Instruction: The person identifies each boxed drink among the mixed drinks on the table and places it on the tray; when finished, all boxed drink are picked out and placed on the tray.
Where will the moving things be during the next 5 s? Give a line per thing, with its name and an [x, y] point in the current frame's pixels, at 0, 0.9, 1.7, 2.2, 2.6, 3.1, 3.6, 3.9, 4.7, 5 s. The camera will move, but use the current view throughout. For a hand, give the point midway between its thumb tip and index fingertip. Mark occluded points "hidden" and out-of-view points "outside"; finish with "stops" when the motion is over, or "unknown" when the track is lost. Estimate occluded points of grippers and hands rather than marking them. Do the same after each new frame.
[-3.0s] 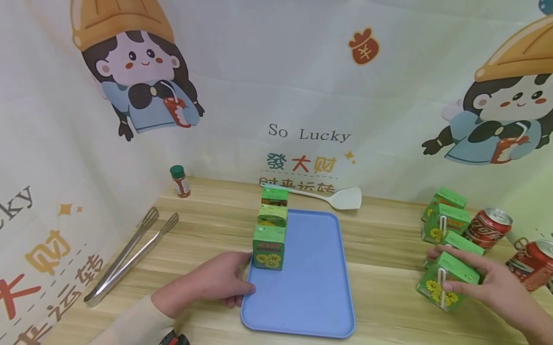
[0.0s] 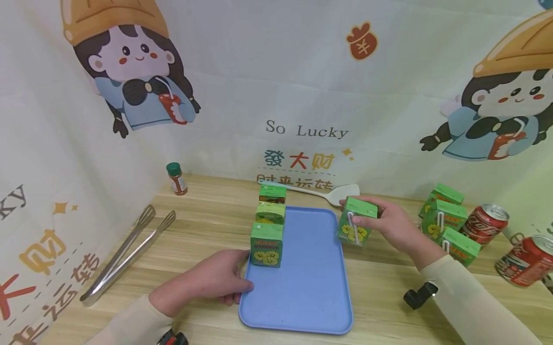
green chrysanthemum tea carton: [357, 221] [323, 205] [317, 204] stops
right hand: [335, 208] [305, 193] [300, 193] [301, 192] [311, 187] [326, 193] [342, 205] [354, 212] [379, 219] [390, 218]

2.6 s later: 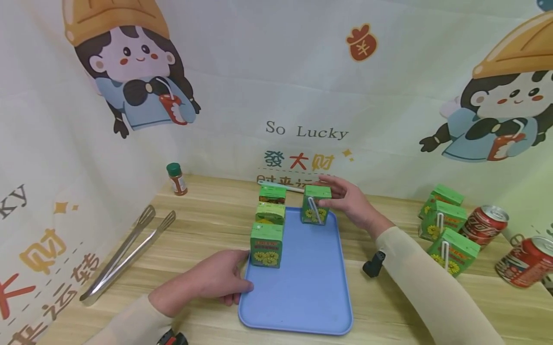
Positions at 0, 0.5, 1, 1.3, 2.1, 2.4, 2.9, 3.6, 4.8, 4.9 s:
right hand: [310, 188] [326, 194] [342, 206] [353, 213] [379, 220] [390, 219] [410, 225] [420, 225] [425, 237] [424, 235]

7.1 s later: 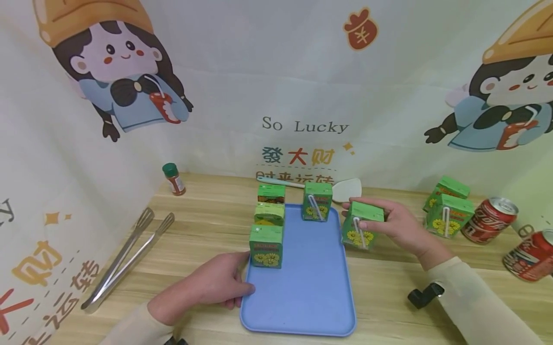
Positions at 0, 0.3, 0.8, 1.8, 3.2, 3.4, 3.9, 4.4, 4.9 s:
green chrysanthemum tea carton: [362, 225] [344, 222] [326, 220] [318, 220] stops
right hand: [342, 208] [325, 207] [307, 206] [299, 205] [320, 194] [333, 193] [371, 191] [407, 192] [420, 192]

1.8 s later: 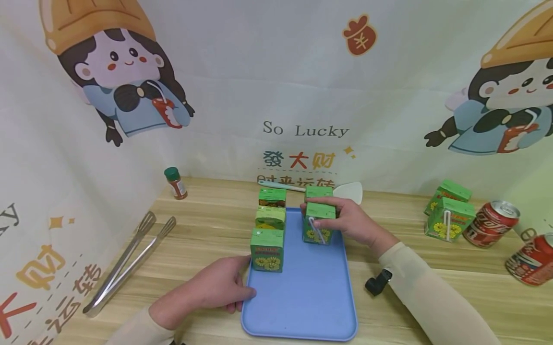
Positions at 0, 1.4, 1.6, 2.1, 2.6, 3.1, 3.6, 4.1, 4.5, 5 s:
right hand: [300, 209] [321, 197] [334, 197] [372, 195] [408, 195] [421, 196] [423, 200] [423, 199] [428, 200] [431, 201]

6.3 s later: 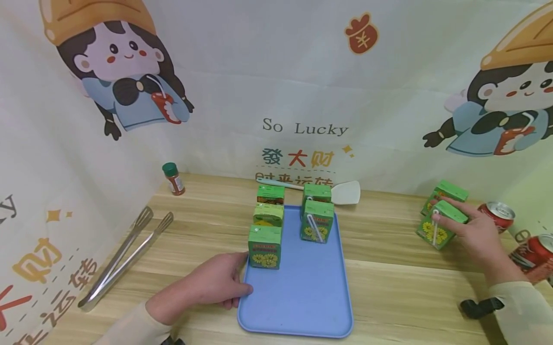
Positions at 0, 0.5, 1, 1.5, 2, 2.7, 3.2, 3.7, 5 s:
green chrysanthemum tea carton: [442, 225] [424, 224] [399, 228] [371, 236] [349, 240] [324, 242] [320, 242] stops
right hand: [420, 204] [401, 203] [374, 208] [348, 217] [327, 221] [303, 225] [298, 226] [297, 226] [325, 209]

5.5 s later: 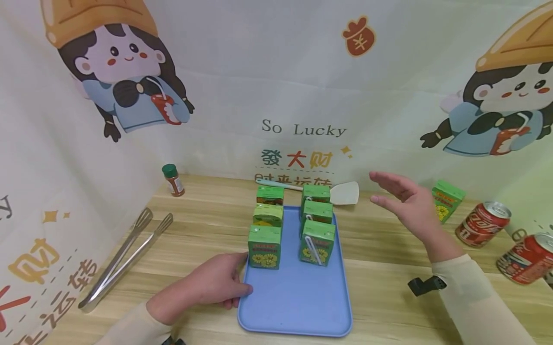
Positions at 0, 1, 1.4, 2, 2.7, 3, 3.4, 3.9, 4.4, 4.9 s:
green chrysanthemum tea carton: [447, 199] [447, 199] [447, 199] [430, 197] [433, 198] [432, 199] [430, 200] [428, 200] [417, 200] [389, 197]
right hand: [360, 184] [406, 180] [410, 185] [417, 187] [420, 185] [419, 185] [418, 185] [414, 183] [403, 183] [376, 181]

